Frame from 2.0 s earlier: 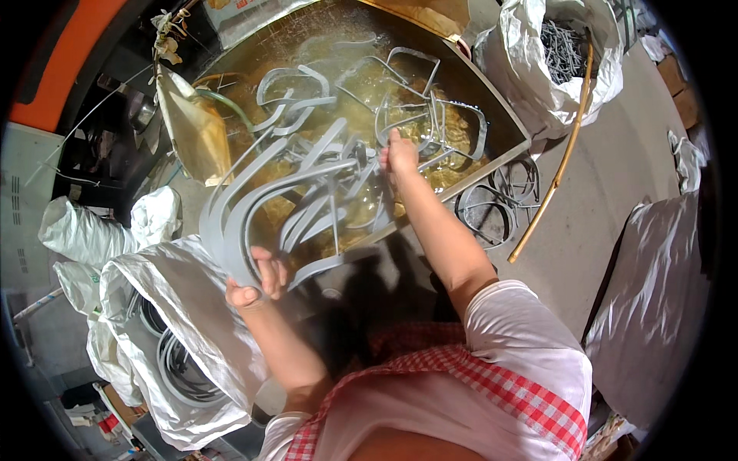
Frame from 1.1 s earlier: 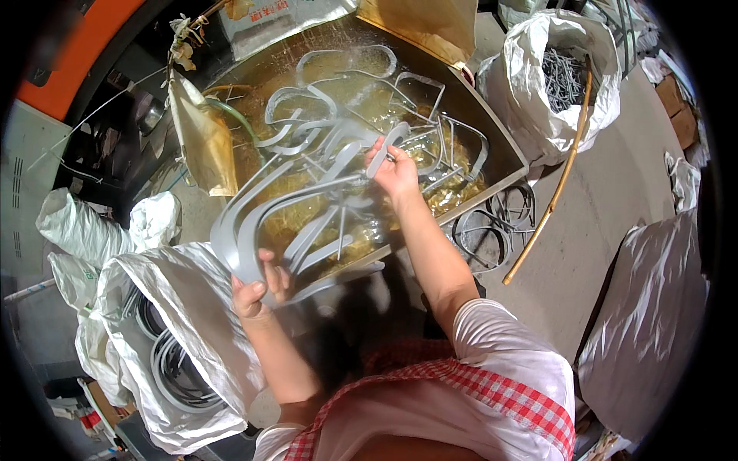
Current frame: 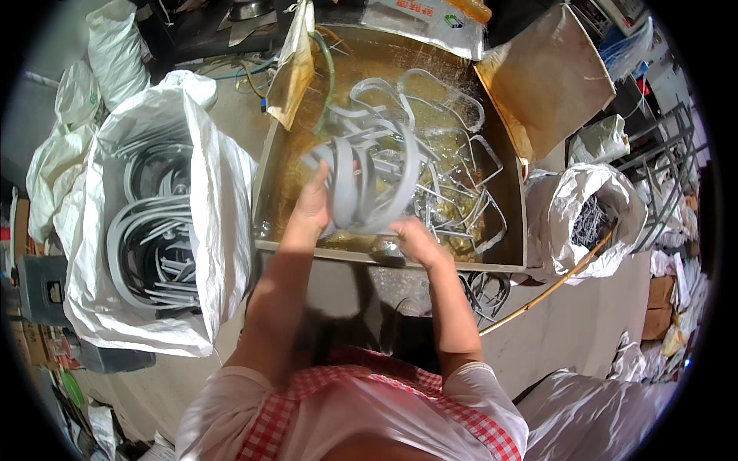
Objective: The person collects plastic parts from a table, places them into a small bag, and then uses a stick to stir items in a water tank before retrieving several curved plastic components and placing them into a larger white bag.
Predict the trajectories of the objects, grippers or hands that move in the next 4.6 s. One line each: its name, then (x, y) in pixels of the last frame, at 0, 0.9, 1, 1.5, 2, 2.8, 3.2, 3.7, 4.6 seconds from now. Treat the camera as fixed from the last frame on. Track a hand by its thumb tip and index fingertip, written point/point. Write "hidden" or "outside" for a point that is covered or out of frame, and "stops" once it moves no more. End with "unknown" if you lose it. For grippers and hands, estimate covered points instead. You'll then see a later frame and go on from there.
bunch of curved gray plastic handles: (363, 182) (352, 198) (363, 204) (393, 198) (396, 138) (370, 127) (398, 129) (417, 145) (185, 67)
large white woven bag: (159, 219) (159, 219) (159, 219) (159, 219) (159, 219) (159, 219) (159, 219) (159, 219) (175, 221)
left hand: (325, 163)/(358, 160) (342, 177)/(382, 169) (360, 196)/(403, 193) (363, 168)/(370, 160) (378, 181)/(351, 157) (342, 173)/(344, 172) (382, 188)/(359, 162) (268, 276)/(109, 176) (99, 176)/(112, 151)
right hand: (385, 238)/(379, 223) (431, 217)/(430, 184) (422, 189)/(421, 156) (413, 171)/(413, 162) (424, 170)/(427, 168) (434, 249)/(431, 232) (556, 218)/(584, 192) (368, 176)/(373, 134) (176, 97)/(167, 94)

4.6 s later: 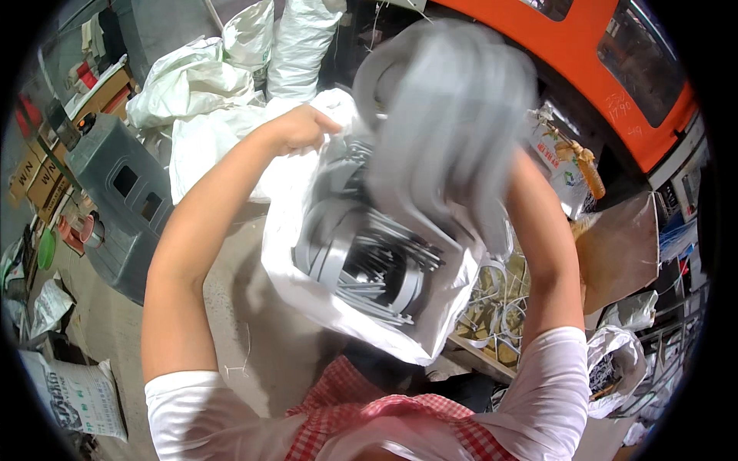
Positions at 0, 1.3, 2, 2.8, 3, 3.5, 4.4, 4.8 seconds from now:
bunch of curved gray plastic handles: (447, 133) (368, 171) (377, 171) (393, 181) stops
bunch of curved gray plastic handles: hidden hidden hidden (465, 333) (464, 331) (469, 305) (446, 275) (476, 271)
large white woven bag: (363, 236) (356, 217) (365, 218) (358, 221) stops
left hand: (311, 143)/(334, 133) (376, 232)/(382, 186) (369, 230)/(376, 181) (515, 320)/(527, 287) (495, 351)/(490, 341) (460, 310)/(463, 308) (447, 297)/(447, 297) (470, 299)/(465, 296)
right hand: (434, 150)/(418, 137) (409, 135)/(407, 114) (452, 171)/(453, 164) (489, 347)/(489, 341) (466, 343)/(466, 336) (463, 315)/(461, 312) (486, 284)/(480, 283) (489, 284)/(499, 277)

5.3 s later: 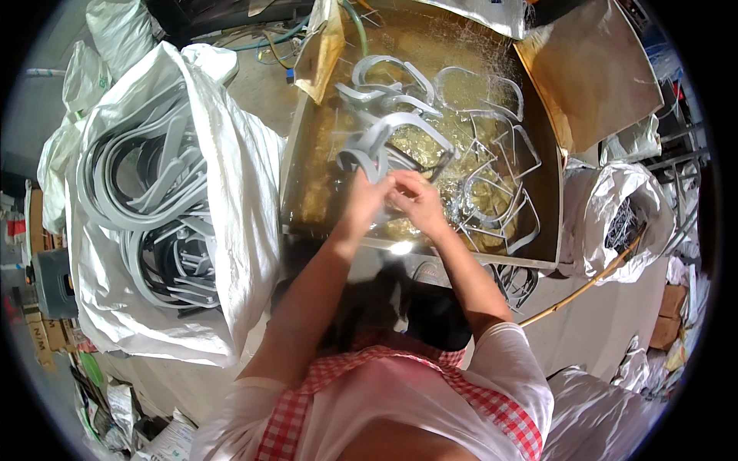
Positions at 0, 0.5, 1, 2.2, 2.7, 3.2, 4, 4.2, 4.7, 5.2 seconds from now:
bunch of curved gray plastic handles: (375, 148) (400, 162) (368, 169) (394, 170) (361, 162) (330, 163) (360, 176) (403, 170) (357, 137) (403, 161)
left hand: (392, 176)/(387, 162) (410, 198)/(404, 187) (360, 158)/(370, 155) (413, 201)/(417, 178) (373, 212)/(375, 183) (369, 194)/(366, 177) (369, 160)/(381, 146) (419, 212)/(425, 191) (400, 183)/(401, 165) (426, 210)/(439, 177)
right hand: (401, 191)/(400, 173) (493, 154)/(491, 150) (500, 144)/(498, 142) (407, 149)/(390, 128) (431, 179)/(412, 189) (439, 143)/(427, 143) (501, 157)/(507, 155) (544, 140)/(547, 139) (571, 127)/(570, 128) (439, 129)/(439, 120)

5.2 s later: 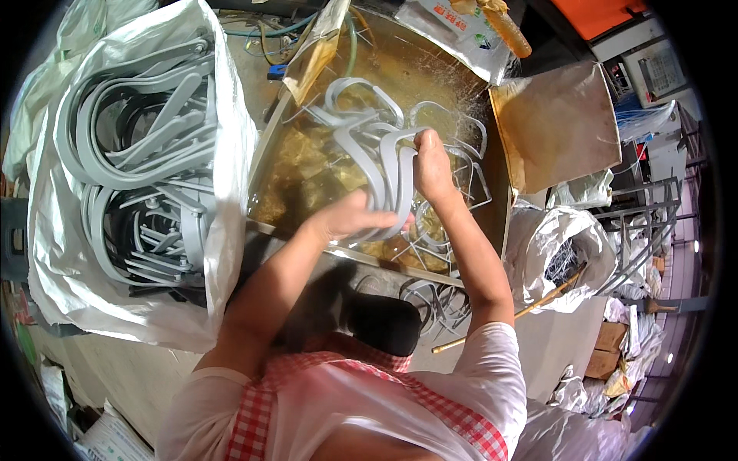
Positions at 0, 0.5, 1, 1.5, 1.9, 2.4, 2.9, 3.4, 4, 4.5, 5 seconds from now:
bunch of curved gray plastic handles: (383, 173) (399, 205) (387, 201) (368, 114) (351, 112) (399, 131) (460, 110) (169, 45) (162, 122) (161, 114) (161, 114)
left hand: (399, 220)/(411, 194) (392, 257)/(424, 224) (370, 200)/(398, 184) (353, 168)/(350, 163) (343, 164)/(342, 165) (371, 181)/(361, 168) (287, 154)/(202, 51) (120, 49)/(135, 35) (136, 73)/(155, 23) (445, 265)/(441, 243) (377, 244)/(376, 235)
right hand: (415, 152)/(417, 144) (388, 163)/(380, 129) (387, 177)/(380, 161) (440, 158)/(418, 146) (431, 210)/(427, 200) (552, 231)/(570, 219) (407, 179)/(413, 143) (262, 75)/(267, 69) (269, 139)/(275, 135) (327, 227)/(329, 221) (421, 238)/(426, 232)

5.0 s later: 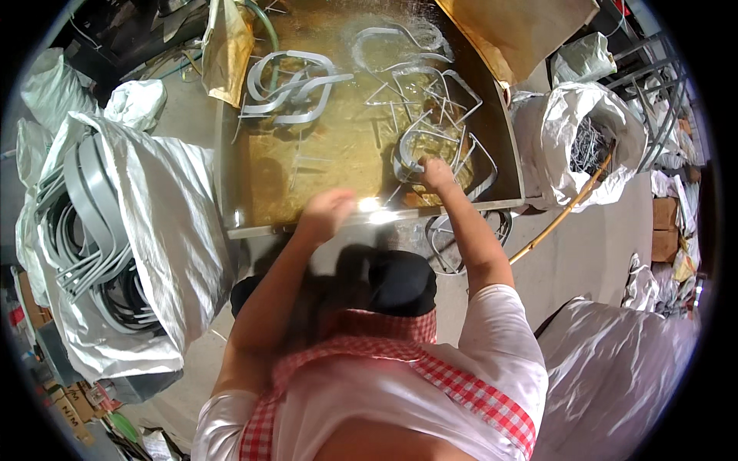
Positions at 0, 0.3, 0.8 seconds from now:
right hand: (417, 174)/(422, 164) (427, 194)/(428, 178) (421, 198)/(422, 190)

